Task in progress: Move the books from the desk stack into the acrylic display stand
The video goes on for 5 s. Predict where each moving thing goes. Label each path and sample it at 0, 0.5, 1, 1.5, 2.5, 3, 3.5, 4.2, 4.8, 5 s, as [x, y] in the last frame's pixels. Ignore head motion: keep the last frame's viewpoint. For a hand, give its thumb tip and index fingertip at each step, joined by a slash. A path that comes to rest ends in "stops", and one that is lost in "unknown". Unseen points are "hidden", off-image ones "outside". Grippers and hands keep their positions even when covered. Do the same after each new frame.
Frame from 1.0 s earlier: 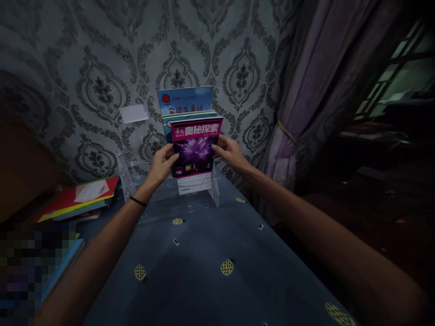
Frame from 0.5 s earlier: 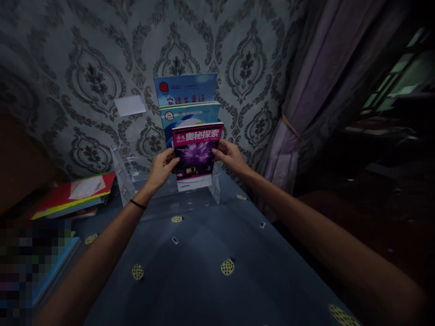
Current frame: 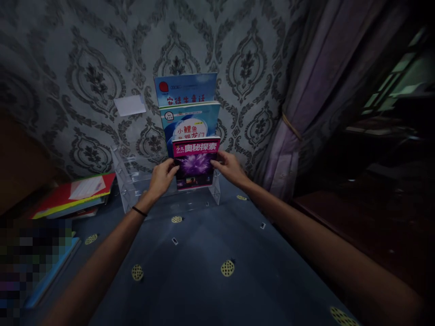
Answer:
right hand: [210, 162]/[208, 158] [211, 157]/[210, 150] [214, 157]/[213, 154] [213, 157]/[213, 155] [212, 156]/[213, 153] [213, 156]/[214, 155] [213, 158]/[214, 155] [213, 158]/[215, 155] [203, 168]/[200, 164] [204, 170]/[199, 166]

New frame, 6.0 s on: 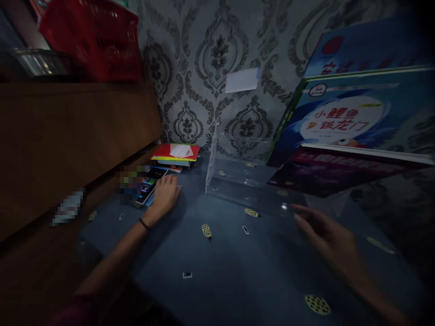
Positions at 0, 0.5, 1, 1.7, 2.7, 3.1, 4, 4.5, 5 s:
blue Earth book with black back cover: [146, 186] [139, 186] [148, 196] [193, 231] [193, 227] [192, 227] [190, 229] stops
left hand: [181, 186]/[178, 181] [146, 194]/[146, 188] [150, 210]/[158, 199] [177, 258]/[193, 246] [217, 256]/[233, 250] [224, 258]/[234, 252] [229, 257]/[234, 245] [227, 250]/[228, 245] [216, 252]/[235, 253]
right hand: [291, 215]/[290, 209] [231, 236]/[223, 235] [231, 241]/[223, 240] [211, 248]/[200, 230] [245, 256]/[230, 247] [249, 258]/[233, 254] [255, 259]/[244, 264] [254, 260]/[245, 265] [254, 258]/[240, 258]

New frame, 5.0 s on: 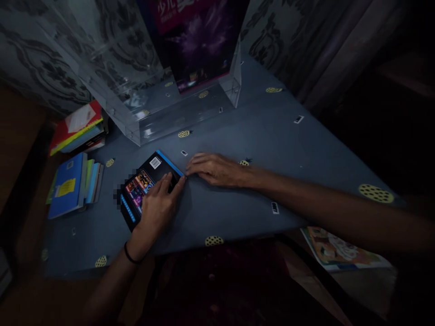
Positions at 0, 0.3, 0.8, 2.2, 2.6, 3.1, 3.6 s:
blue Earth book with black back cover: [151, 187] [148, 188] [155, 197] [154, 188] stops
left hand: [169, 190]/[183, 178] [170, 191]/[180, 179] [143, 186]/[138, 177] [173, 217]/[178, 200] [176, 217]/[177, 207] stops
right hand: [193, 172]/[184, 180] [191, 178]/[179, 183] [196, 170]/[179, 171] [184, 169]/[166, 168] [195, 197]/[175, 207] [197, 198]/[176, 211] [196, 198]/[177, 211]

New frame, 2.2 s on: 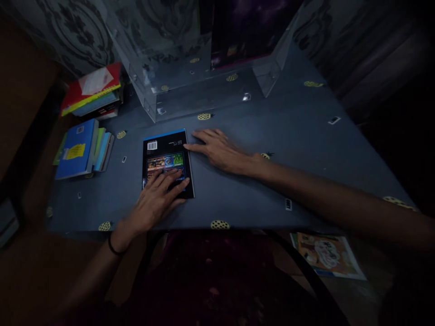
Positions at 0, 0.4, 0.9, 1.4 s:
right hand: [200, 152]/[182, 147] [208, 181]/[187, 187] [210, 182]/[188, 191] [210, 182]/[189, 191]

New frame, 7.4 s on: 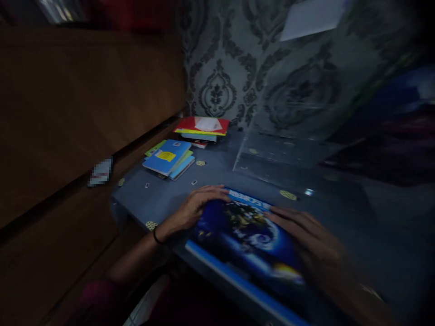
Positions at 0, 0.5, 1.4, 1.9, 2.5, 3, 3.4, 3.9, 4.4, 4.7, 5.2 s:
blue Earth book with black back cover: [248, 249] [232, 250] [233, 249] [256, 242] [320, 227] outside hidden outside outside outside [434, 140]
left hand: [224, 207]/[232, 204] [208, 217]/[228, 217] [218, 206]/[214, 191] [253, 200]/[247, 194] [306, 173]/[287, 183] outside/[414, 163] unknown
right hand: [282, 230]/[262, 220] [256, 242]/[238, 226] [254, 256]/[259, 215] [277, 243]/[282, 206] [377, 247]/[328, 227] outside unknown

